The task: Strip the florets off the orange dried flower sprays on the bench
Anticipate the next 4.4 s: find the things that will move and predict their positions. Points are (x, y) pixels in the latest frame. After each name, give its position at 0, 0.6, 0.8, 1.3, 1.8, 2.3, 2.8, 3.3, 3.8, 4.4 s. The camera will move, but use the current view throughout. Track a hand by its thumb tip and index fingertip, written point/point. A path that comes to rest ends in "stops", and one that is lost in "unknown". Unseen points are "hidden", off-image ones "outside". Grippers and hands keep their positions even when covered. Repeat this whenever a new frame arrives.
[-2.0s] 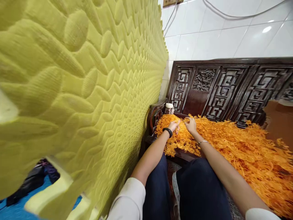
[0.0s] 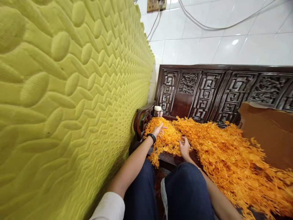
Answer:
orange flower spray: (156, 152) (152, 159) (153, 149) (157, 146) (159, 146) (158, 148) (157, 148) (153, 151) (153, 150) (157, 151)
left hand: (163, 123)/(168, 129) (167, 131)/(166, 137) (166, 126)/(165, 132) (168, 119)/(166, 125) (170, 121)/(170, 125) (170, 122)/(175, 129) (162, 120)/(169, 128) (158, 122)/(164, 129) (162, 124)/(167, 130) (173, 133)/(173, 137)
right hand: (179, 140)/(179, 138) (166, 124)/(162, 127) (162, 125)/(162, 126) (165, 117)/(166, 120) (169, 118)/(169, 118) (170, 120)/(171, 118) (166, 121)/(163, 123) (163, 120)/(164, 121) (164, 124)/(166, 122) (168, 133)/(165, 128)

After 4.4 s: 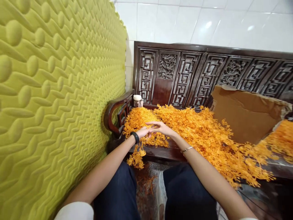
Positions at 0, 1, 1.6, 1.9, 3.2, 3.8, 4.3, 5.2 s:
orange flower spray: (137, 154) (135, 149) (137, 149) (138, 148) (143, 142) (142, 143) (144, 147) (141, 144)
left hand: (154, 129)/(155, 134) (135, 118)/(140, 121) (135, 113)/(140, 116) (134, 113)/(140, 117) (144, 117)/(143, 121) (147, 115)/(149, 118) (148, 116)/(155, 125) (140, 115)/(149, 120)
right hand: (149, 131)/(144, 124) (145, 117)/(144, 114) (143, 116)/(141, 116) (140, 130)/(139, 125) (145, 120)/(147, 120) (151, 112)/(152, 114) (151, 115)/(151, 118) (146, 128)/(146, 125)

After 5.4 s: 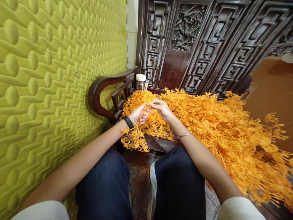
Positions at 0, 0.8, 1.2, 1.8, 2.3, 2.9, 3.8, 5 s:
orange flower spray: (136, 134) (134, 134) (135, 132) (147, 128) (147, 126) (146, 125) (144, 125) (142, 125)
left hand: (146, 102)/(153, 111) (143, 105)/(154, 107) (138, 104)/(145, 101) (140, 103)/(151, 106) (143, 101)/(150, 104) (140, 100)/(145, 104) (148, 106)/(151, 106) (146, 101)/(143, 103)
right hand: (149, 106)/(151, 105) (160, 102)/(161, 99) (150, 110)/(149, 109) (151, 105)/(152, 105) (153, 103)/(154, 104) (152, 102)/(151, 106) (155, 108)/(156, 105) (152, 105)/(153, 104)

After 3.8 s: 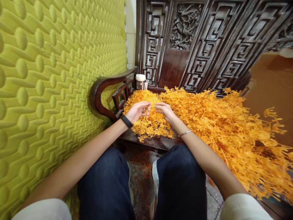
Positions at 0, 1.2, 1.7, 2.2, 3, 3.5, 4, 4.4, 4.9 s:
orange flower spray: (145, 123) (143, 123) (149, 111) (146, 99) (145, 112) (141, 117) (143, 117) (148, 125) (152, 125)
left hand: (148, 104)/(151, 105) (145, 100)/(143, 102) (146, 100)/(142, 95) (147, 93)/(150, 88) (151, 101)/(152, 101) (151, 103)/(150, 105) (149, 105)/(150, 110) (152, 107)/(152, 114) (156, 110)/(156, 116)

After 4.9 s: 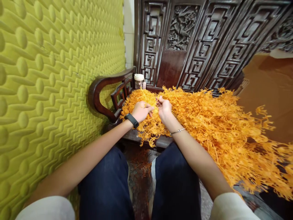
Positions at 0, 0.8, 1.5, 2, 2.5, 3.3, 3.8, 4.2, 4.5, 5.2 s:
orange flower spray: (149, 123) (145, 123) (139, 118) (144, 123) (148, 130) (158, 137) (149, 123) (145, 121) (136, 123) (149, 133)
left hand: (154, 108)/(154, 114) (150, 109)/(149, 116) (139, 103)/(140, 107) (144, 109)/(144, 113) (154, 112)/(155, 118) (162, 124)/(156, 135) (154, 113)/(153, 121) (147, 106)/(146, 109) (141, 102)/(139, 106) (155, 110)/(153, 116)
right hand: (158, 97)/(160, 98) (159, 101)/(160, 96) (151, 107)/(149, 106) (158, 98)/(157, 100) (161, 97)/(159, 97) (177, 97)/(177, 96) (158, 103)/(159, 101) (157, 98)/(156, 99) (153, 100)/(150, 103) (163, 95)/(162, 96)

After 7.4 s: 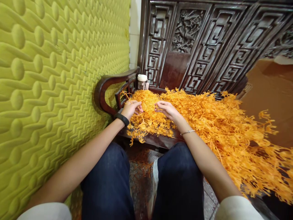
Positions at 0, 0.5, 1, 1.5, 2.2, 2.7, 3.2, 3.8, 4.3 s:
orange flower spray: (137, 122) (134, 129) (153, 134) (148, 138) (133, 124) (137, 122) (137, 122) (136, 126) (151, 133)
left hand: (142, 102)/(142, 107) (152, 116)/(146, 120) (158, 110)/(158, 115) (160, 115)/(157, 121) (142, 104)/(141, 110) (142, 101)/(141, 107) (142, 102)/(141, 107) (149, 109)/(145, 115) (157, 110)/(156, 114)
right hand: (157, 104)/(156, 105) (163, 100)/(164, 100) (169, 95)/(170, 96) (173, 95)/(174, 97) (161, 104)/(160, 97) (150, 109)/(149, 105) (160, 99)/(159, 100) (163, 93)/(161, 101) (169, 95)/(166, 99)

